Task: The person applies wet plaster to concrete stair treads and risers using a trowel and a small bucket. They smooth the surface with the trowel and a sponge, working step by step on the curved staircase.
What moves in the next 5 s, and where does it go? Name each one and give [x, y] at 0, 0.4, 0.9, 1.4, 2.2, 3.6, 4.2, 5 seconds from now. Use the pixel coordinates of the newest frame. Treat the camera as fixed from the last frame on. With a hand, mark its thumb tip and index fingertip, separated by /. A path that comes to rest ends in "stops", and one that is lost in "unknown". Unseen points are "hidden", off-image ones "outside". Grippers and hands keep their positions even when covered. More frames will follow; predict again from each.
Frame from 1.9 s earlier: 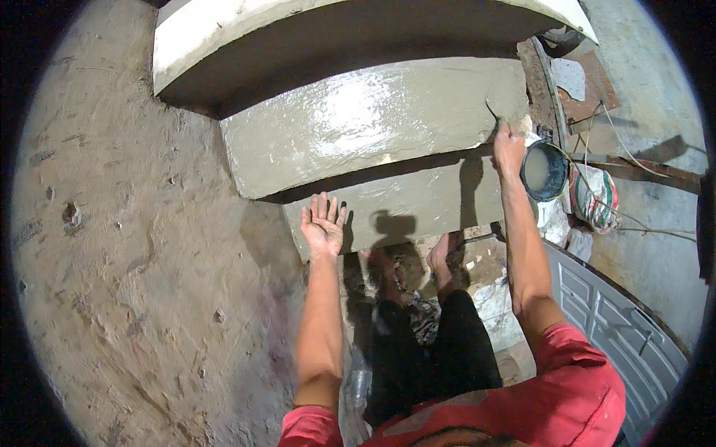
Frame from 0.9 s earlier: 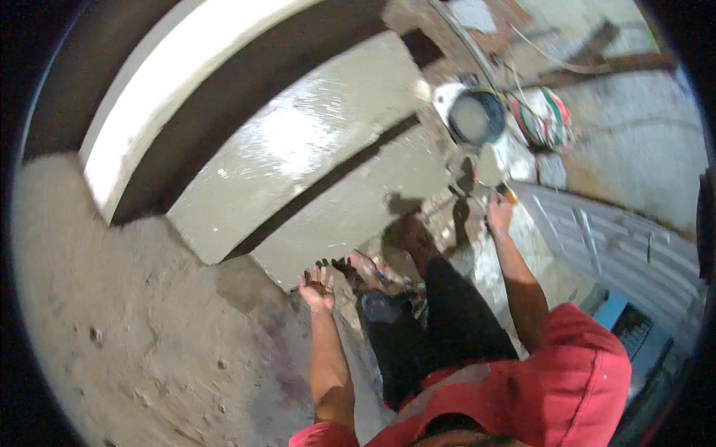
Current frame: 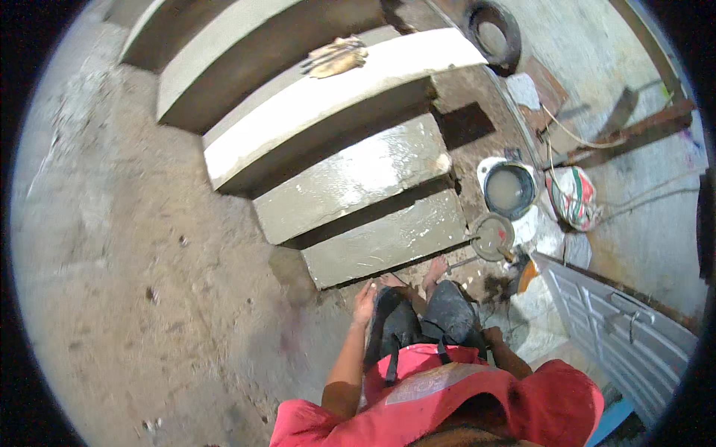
small metal trowel: [502, 259] [508, 258] [505, 273] hidden hidden hidden hidden hidden
left hand: [374, 286]/[371, 282] [346, 325]/[350, 326] [362, 335]/[362, 339] [313, 297]/[321, 296] [410, 299]/[409, 302] [324, 1]/[294, 4] outside/[267, 1] outside
right hand: [479, 337]/[483, 340] [510, 269]/[507, 277] [505, 289]/[507, 294] [505, 321]/[508, 323] [538, 336]/[543, 334] [578, 137]/[577, 140] [528, 80]/[530, 84] [501, 36]/[504, 42]

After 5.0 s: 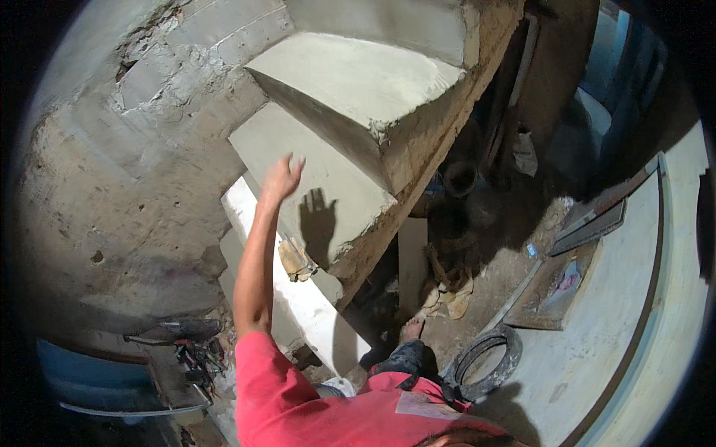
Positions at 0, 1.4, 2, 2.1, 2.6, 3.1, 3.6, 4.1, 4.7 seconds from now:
left hand: [304, 159]/[289, 154] [366, 68]/[333, 64] [400, 87]/[367, 76] [398, 89]/[366, 77] [384, 84]/[348, 79] [394, 90]/[357, 83] [414, 89]/[375, 84] [339, 321]/[350, 270] [351, 384]/[357, 386]
right hand: [470, 378]/[468, 382] [509, 275]/[506, 281] [511, 259]/[508, 265] [511, 261]/[508, 267] [516, 270]/[512, 275] [509, 270]/[506, 275] [506, 260]/[505, 267] [501, 262]/[503, 270] [415, 310]/[415, 306]

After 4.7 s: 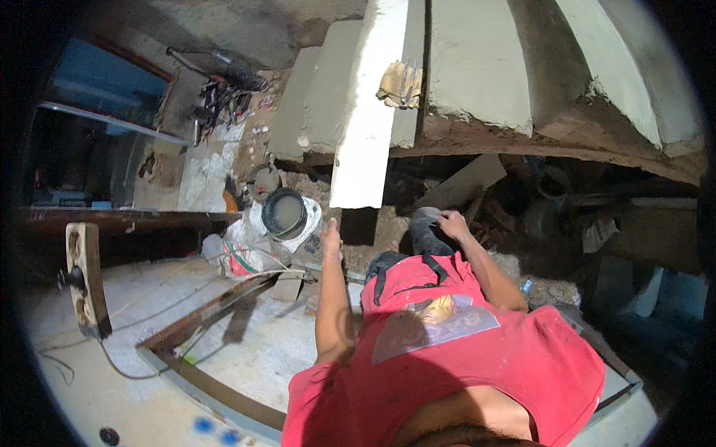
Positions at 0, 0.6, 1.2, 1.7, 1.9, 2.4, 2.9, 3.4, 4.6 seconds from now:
folded tan cement-bag paper pad: [401, 85] [401, 85] [395, 79] [397, 92] [399, 87] [449, 43] [443, 1] [437, 59] [444, 19]
left hand: [331, 218]/[331, 224] [327, 213]/[336, 216] [319, 204]/[323, 210] [320, 204]/[322, 209] [319, 208]/[322, 213] [335, 175]/[333, 171] [417, 73]/[428, 72] [407, 85]/[428, 87] [414, 73]/[433, 69]
right hand: [437, 218]/[439, 215] [375, 104]/[394, 89] [397, 105]/[402, 94] [395, 104]/[402, 109] [385, 104]/[400, 106] [462, 101]/[460, 60] [440, 20]/[431, 5] [443, 105]/[431, 72] [443, 52]/[438, 29]

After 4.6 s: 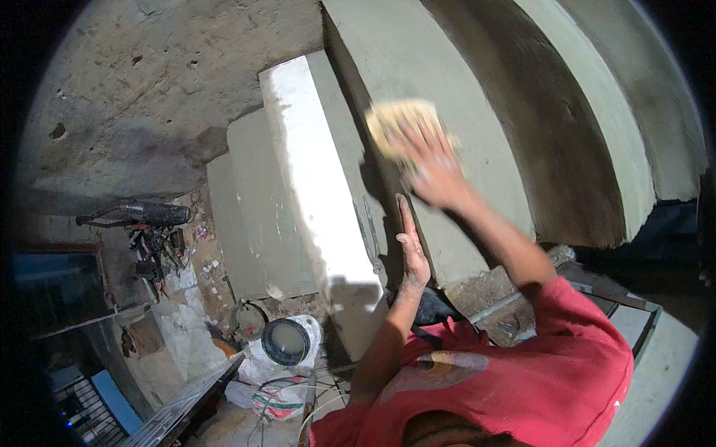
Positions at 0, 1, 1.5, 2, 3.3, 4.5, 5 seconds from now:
folded tan cement-bag paper pad: [407, 132] [394, 102] [369, 56] [405, 116] [383, 60] [448, 224] [349, 23]
left hand: [398, 240]/[404, 200] [370, 172]/[385, 142] [360, 149]/[373, 123] [356, 169]/[385, 140] [379, 181]/[388, 143] [377, 238]/[401, 207] [396, 233]/[411, 196]
right hand: [407, 168]/[389, 133] [371, 121]/[368, 91] [348, 72]/[341, 49] [385, 144]/[375, 112] [362, 74]/[357, 54] [433, 257]/[414, 230] [338, 49]/[336, 43]

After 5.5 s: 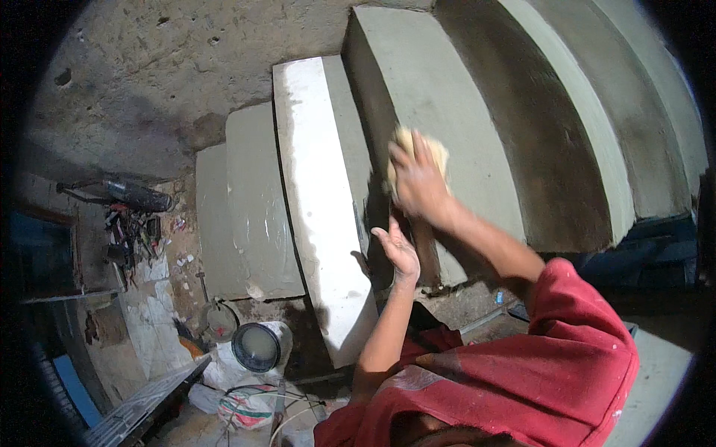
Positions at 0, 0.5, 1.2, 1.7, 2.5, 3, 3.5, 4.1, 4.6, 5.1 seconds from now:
folded tan cement-bag paper pad: [418, 159] [407, 120] [377, 39] [428, 207] [366, 26] [372, 45] [427, 214] [475, 235] [462, 194] [417, 55]
left hand: [373, 230]/[395, 204] [388, 217]/[402, 195] [422, 205]/[401, 184] [378, 247]/[393, 231] [440, 219]/[405, 205] [431, 212]/[400, 198] [365, 261]/[384, 249] [407, 233]/[404, 212] [387, 198]/[403, 176] [398, 158]/[385, 145]
right hand: [400, 181]/[400, 167] [387, 145]/[392, 134] [348, 49]/[352, 50] [409, 230]/[411, 208] [342, 34]/[348, 30] [347, 53]/[352, 47] [410, 240]/[408, 215] [494, 226]/[494, 191] [430, 227]/[416, 191] [385, 57]/[381, 37]

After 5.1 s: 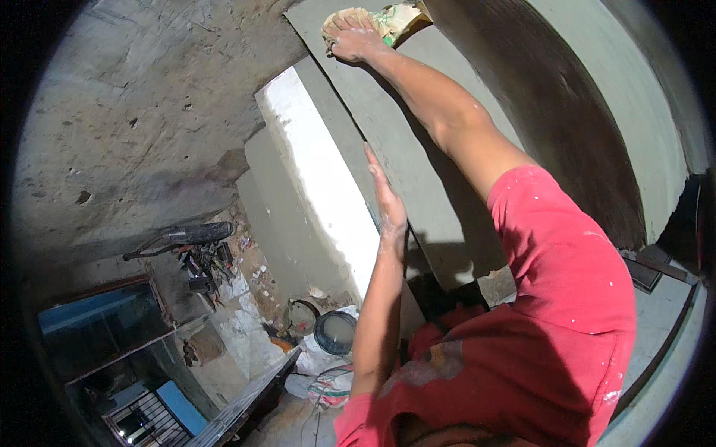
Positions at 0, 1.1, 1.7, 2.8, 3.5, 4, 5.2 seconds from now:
folded tan cement-bag paper pad: [371, 27] [482, 193] [541, 265] [397, 358] [409, 347] [392, 347] [445, 280]
left hand: [369, 169]/[366, 147] [402, 231]/[397, 202] [489, 220]/[470, 180] [384, 357]/[380, 345] [392, 349]/[388, 342] [377, 351]/[371, 346] [395, 329]/[382, 312]
right hand: [339, 47]/[325, 28] [462, 218]/[452, 188] [561, 263]/[561, 230] [396, 351]/[394, 338] [447, 327]/[458, 301] [429, 178]/[436, 141] [457, 237]/[450, 217]

